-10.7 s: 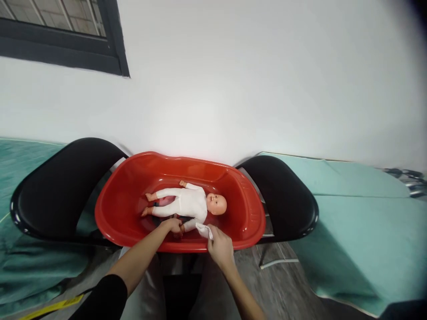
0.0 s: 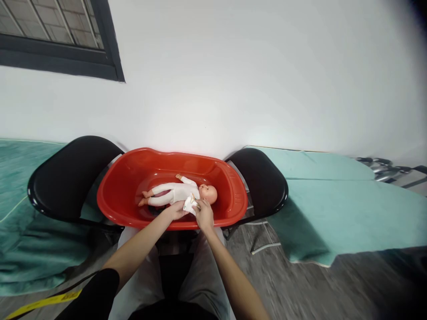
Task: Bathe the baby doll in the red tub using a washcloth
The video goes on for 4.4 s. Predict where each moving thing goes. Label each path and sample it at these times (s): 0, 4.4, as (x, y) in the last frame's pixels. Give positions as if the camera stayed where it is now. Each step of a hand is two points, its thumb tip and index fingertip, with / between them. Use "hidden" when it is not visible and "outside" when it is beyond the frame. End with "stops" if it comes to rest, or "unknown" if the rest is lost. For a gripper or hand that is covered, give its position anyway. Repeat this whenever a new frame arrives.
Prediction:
white washcloth: (191, 205) (179, 176)
left hand: (192, 201)/(196, 199) (183, 216)/(186, 209)
right hand: (194, 206)/(192, 201) (178, 177)/(179, 173)

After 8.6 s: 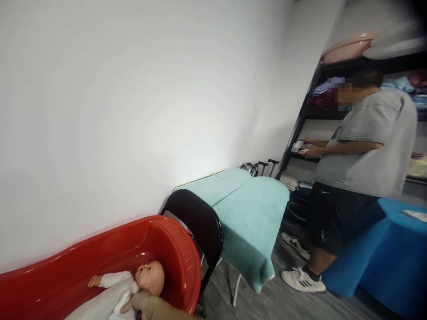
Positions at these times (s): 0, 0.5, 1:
baby doll with white body: hidden (98, 318) (153, 252)
white washcloth: hidden outside (181, 265)

